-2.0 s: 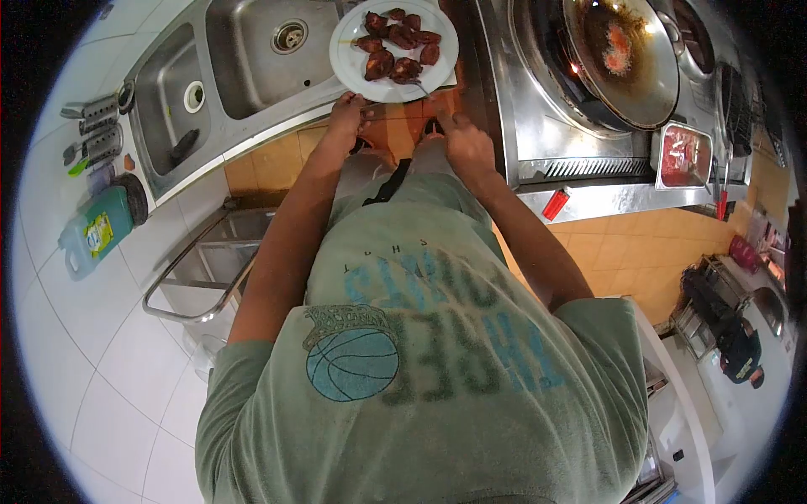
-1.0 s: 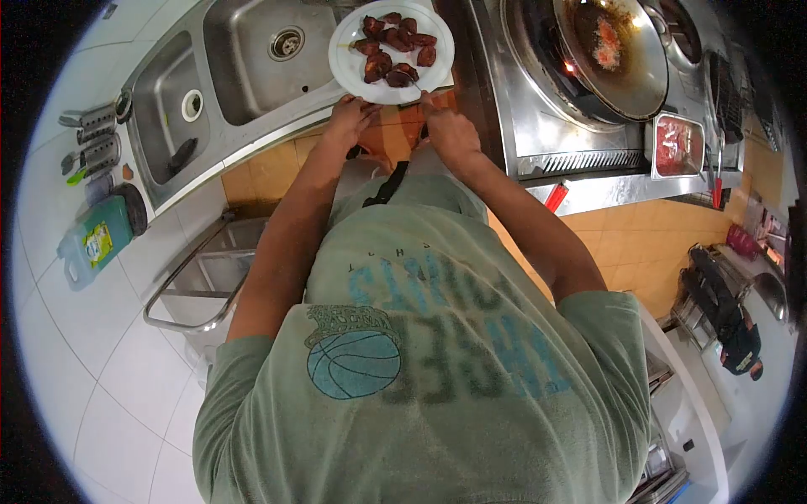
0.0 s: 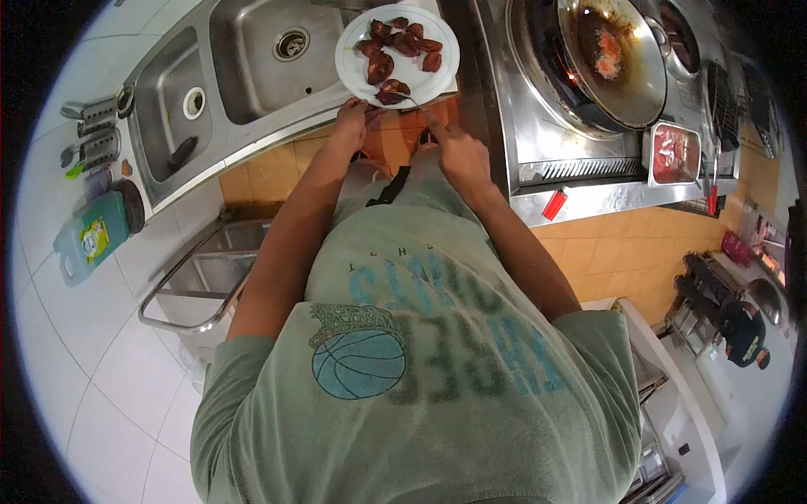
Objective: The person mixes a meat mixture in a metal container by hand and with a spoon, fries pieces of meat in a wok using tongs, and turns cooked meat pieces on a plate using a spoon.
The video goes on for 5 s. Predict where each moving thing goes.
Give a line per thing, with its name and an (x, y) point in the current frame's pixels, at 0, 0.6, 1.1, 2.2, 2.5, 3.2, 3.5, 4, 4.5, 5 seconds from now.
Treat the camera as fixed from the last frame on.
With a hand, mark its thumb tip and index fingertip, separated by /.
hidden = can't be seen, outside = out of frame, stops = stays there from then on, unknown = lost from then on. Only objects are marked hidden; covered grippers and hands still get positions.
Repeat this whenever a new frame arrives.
metal spoon: (414, 102) (408, 112) (428, 88) (427, 67) (430, 66) (432, 52) (430, 58) (432, 48) (447, 44) (442, 52)
dark cooked meat piece: (392, 92) (392, 91) (405, 67) (399, 47) (401, 47) (400, 61) stops
left hand: (365, 100)/(371, 96) (364, 106)/(367, 102) (363, 101)/(368, 104) (363, 102)/(368, 103) (363, 100)/(370, 103) (357, 108)/(364, 106) (350, 161)/(355, 155) (342, 238)/(347, 231) (374, 300)/(377, 291) (376, 272)/(377, 266)
right hand: (443, 142)/(431, 117) (441, 153)/(425, 127) (450, 134)/(439, 105) (452, 110)/(440, 81) (454, 103)/(443, 76) (459, 91)/(452, 63) (459, 90)/(440, 66) (464, 80)/(451, 57) (450, 80)/(455, 60) (446, 98)/(469, 68)

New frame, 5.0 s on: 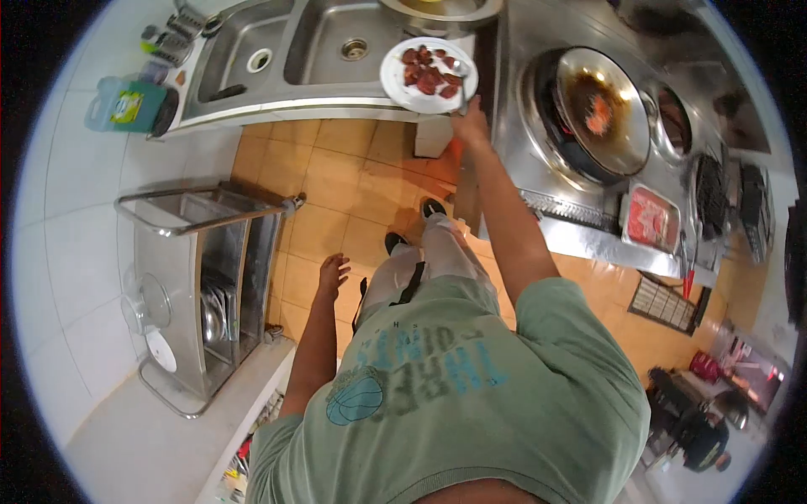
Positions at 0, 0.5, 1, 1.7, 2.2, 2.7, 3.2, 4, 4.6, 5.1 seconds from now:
red-handled metal tongs: (692, 262) (692, 262) (682, 260) (695, 277) (692, 209) (661, 155) (653, 145) (652, 127) (644, 114) (654, 124)
orange-red marinated meat piece: (600, 107) (600, 107) (600, 107) (600, 107) (600, 107) (600, 107) (599, 108) (586, 92) (577, 88) (586, 100)
left hand: (339, 257)/(342, 254) (425, 226)/(428, 224) (451, 210)/(457, 208) (464, 207)/(449, 212) stops
right hand: (454, 110)/(479, 95) (589, 248)/(586, 240) (679, 282)/(700, 275) (684, 303)/(692, 297) (697, 246)/(686, 247) (685, 189)/(675, 192) (676, 176)/(667, 184) (677, 158)/(667, 170) (670, 144)/(660, 154) (680, 155)/(669, 163)

